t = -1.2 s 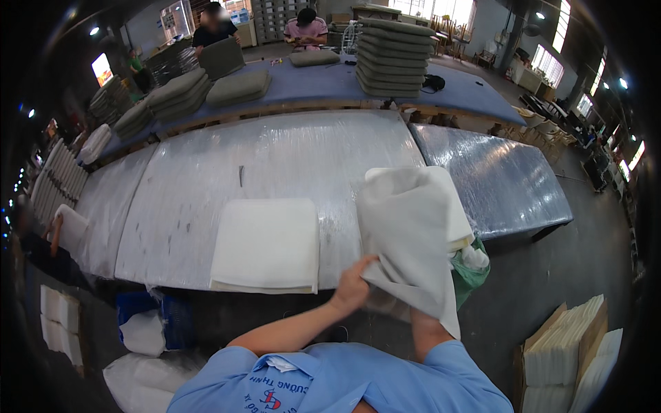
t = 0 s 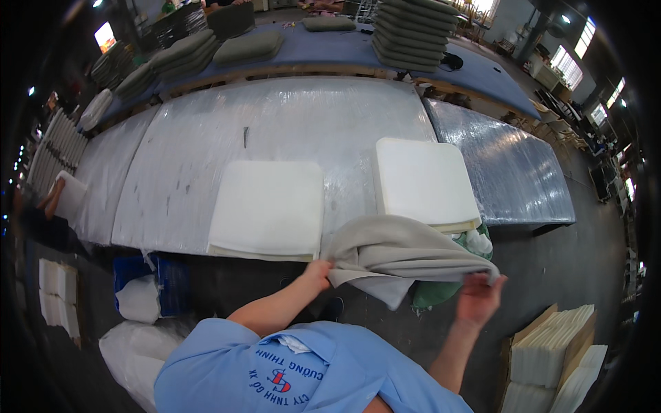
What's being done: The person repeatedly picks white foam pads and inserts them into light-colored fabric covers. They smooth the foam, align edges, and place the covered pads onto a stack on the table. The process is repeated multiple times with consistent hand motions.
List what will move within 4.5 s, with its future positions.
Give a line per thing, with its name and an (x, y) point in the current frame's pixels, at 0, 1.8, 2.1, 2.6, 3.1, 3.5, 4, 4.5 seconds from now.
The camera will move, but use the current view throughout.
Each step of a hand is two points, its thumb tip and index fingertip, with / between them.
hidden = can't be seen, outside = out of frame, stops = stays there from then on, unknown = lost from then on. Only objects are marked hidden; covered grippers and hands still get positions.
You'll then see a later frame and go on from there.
light grey fabric cushion cover: (401, 254) (398, 270) (380, 246) (371, 278) (346, 268) (367, 284) (317, 312) (253, 352)
left hand: (341, 257)/(347, 256) (373, 298)/(387, 265) (362, 249)/(366, 244) (362, 247)/(371, 259) (366, 261)/(388, 272) (380, 293)/(387, 291) (291, 324)/(295, 312) (229, 367)/(217, 350)
right hand: (502, 283)/(492, 274) (387, 244)/(389, 225) (352, 260)/(348, 237) (410, 275)/(420, 255) (374, 277)/(377, 247) (390, 292)/(379, 279) (367, 287)/(363, 278) (285, 308)/(281, 304)

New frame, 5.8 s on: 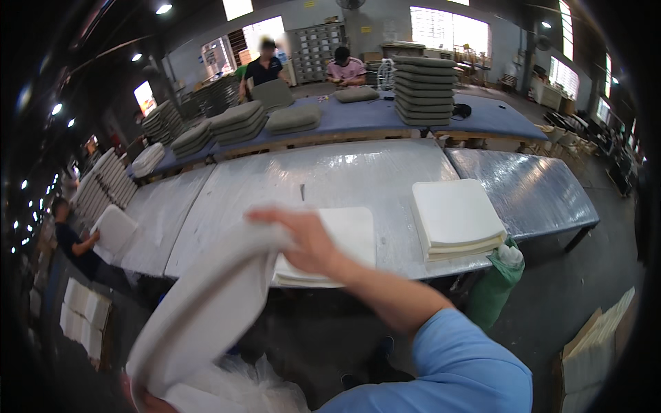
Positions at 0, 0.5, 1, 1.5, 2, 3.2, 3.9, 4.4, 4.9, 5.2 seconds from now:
light grey fabric cushion cover: (207, 308) (334, 369) (344, 338) (411, 262) (471, 161) (474, 213) (474, 213) (474, 213) (474, 213) (474, 221)
white foam pad: (339, 240) (339, 240) (339, 240) (339, 240) (339, 240) (350, 243) (363, 212) (368, 232) (382, 187) (379, 197)
left hand: (146, 370)/(140, 358) (283, 394)/(284, 386) (268, 346)/(267, 337) (323, 228)/(329, 222) (399, 152)/(401, 149) (307, 231)/(313, 239) (296, 225)/(305, 221) (291, 193)/(292, 193) (376, 211)/(370, 188) (366, 222)/(371, 198)
right hand: (280, 252)/(268, 238) (392, 338)/(380, 335) (417, 305)/(410, 302) (500, 196)/(488, 201) (546, 159)/(544, 150) (406, 231)/(402, 245) (441, 216)/(428, 215) (435, 224)/(422, 233) (433, 209)/(430, 214) (466, 178)/(468, 175)

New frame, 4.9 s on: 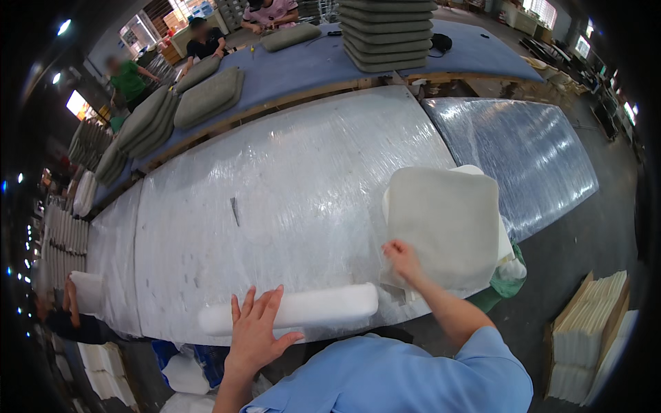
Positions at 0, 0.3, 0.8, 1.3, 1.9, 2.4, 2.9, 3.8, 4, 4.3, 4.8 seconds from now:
light grey fabric cushion cover: (444, 227) (445, 229) (436, 231) (406, 201) (305, 186) (289, 210) (378, 206) (316, 351) (294, 358) (263, 354) (257, 350)
white foam pad: (294, 310) (296, 316) (298, 321) (314, 317) (278, 312) stops
left hand: (296, 329)/(279, 291) (290, 334)/(286, 295) (290, 332)/(287, 295) (308, 349)/(300, 308) (283, 256)/(273, 231) (217, 240)/(225, 230) (210, 250)/(245, 229) (240, 355)/(261, 323) (242, 376)/(250, 348) (231, 371)/(234, 348) (216, 355)/(228, 345)
right hand: (386, 242)/(382, 246) (432, 172)/(434, 164) (435, 177)/(434, 168) (409, 135)/(406, 127) (254, 38)/(268, 20) (433, 6)/(398, 1) (584, 87)/(570, 61) (223, 288)/(241, 299) (222, 335)/(237, 330) (205, 332)/(211, 333) (204, 331)/(213, 327)

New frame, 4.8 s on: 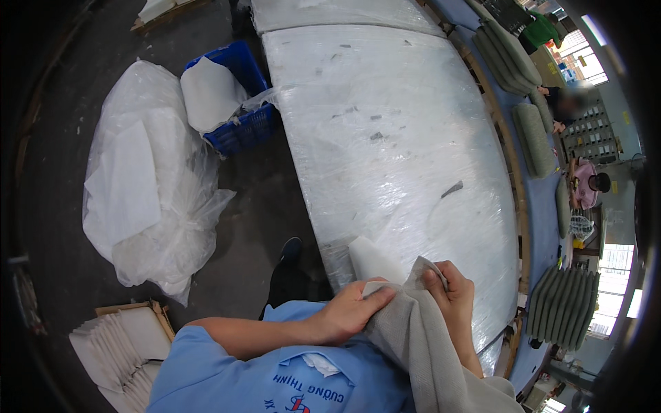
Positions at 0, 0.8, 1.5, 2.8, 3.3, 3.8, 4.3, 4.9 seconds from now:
light grey fabric cushion cover: (429, 356) (422, 345) (415, 340) (416, 341) (420, 352) (431, 341) (461, 355) (479, 370)
white foam pad: (377, 263) (373, 267) (370, 263) (371, 258) (360, 293) (372, 300) (369, 301) (372, 332)
left hand: (394, 292)/(401, 296) (360, 279)/(375, 281) (363, 269)/(374, 276) (367, 273)/(370, 274) (367, 294)/(400, 273) (383, 299)/(406, 273) (383, 294)/(404, 267) (382, 290)/(405, 265)
right hand: (425, 272)/(425, 276) (402, 260)/(405, 270) (405, 258)/(404, 272) (407, 257)/(408, 269) (428, 268)/(427, 264) outside outside/(534, 409) outside

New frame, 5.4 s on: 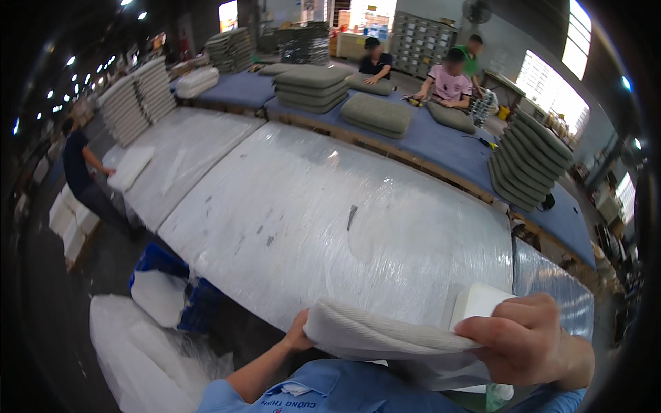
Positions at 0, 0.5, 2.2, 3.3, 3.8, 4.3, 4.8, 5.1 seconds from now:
light grey fabric cushion cover: (403, 346) (414, 359) (407, 374) (397, 371) (408, 370) (408, 368) (413, 363) (419, 363)
left hand: (330, 339)/(329, 315) (297, 287)/(304, 273) outside (447, 360)/(443, 361) (451, 369)/(450, 367) (447, 369)/(448, 367) (441, 362)/(444, 358) (447, 371)/(444, 367)
right hand: (477, 345)/(465, 330) (465, 376)/(457, 365) (413, 378)/(397, 379) (429, 390)/(435, 380) (440, 384)/(435, 377) (437, 383)/(433, 378) (444, 384)/(443, 383) (443, 382)/(442, 379)

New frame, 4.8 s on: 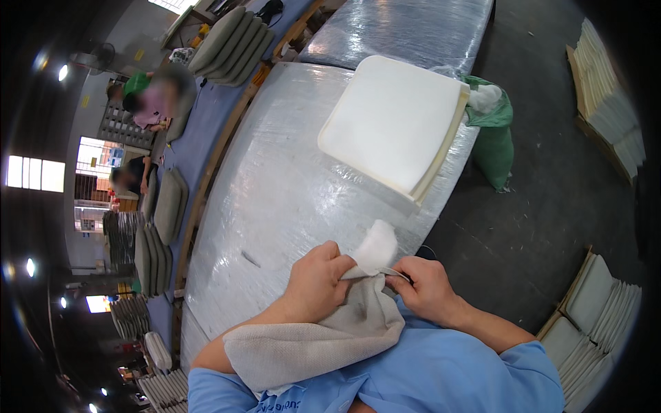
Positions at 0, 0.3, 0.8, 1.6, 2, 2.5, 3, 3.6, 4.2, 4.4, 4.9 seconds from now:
light grey fabric cushion cover: (320, 341) (322, 335) (325, 315) (341, 295) (341, 289) (337, 288) (320, 301) (324, 292) (331, 293) (329, 299) (333, 295)
white foam pad: (376, 250) (380, 244) (385, 230) (390, 199) (387, 197) (388, 200) (389, 212) (389, 202) (380, 208) (381, 212) (382, 214)
left hand: (356, 280)/(355, 269) (362, 287)/(365, 275) (365, 254)/(379, 236) (377, 224)/(381, 231) (376, 222)/(381, 228) (374, 225)/(379, 229) (358, 239)/(357, 250) (361, 230)/(362, 239) (362, 231)/(361, 242) (357, 241)/(357, 254) (355, 234)/(362, 247)
right hand: (391, 280)/(393, 276) (392, 274)/(389, 271) (393, 264)/(394, 259) (394, 238)/(395, 248) (390, 236)/(394, 248) (388, 242)/(391, 253) (377, 279)/(370, 279) (388, 254)/(391, 261) (382, 261)/(377, 265) (379, 279)/(376, 283) (382, 281)/(375, 285)

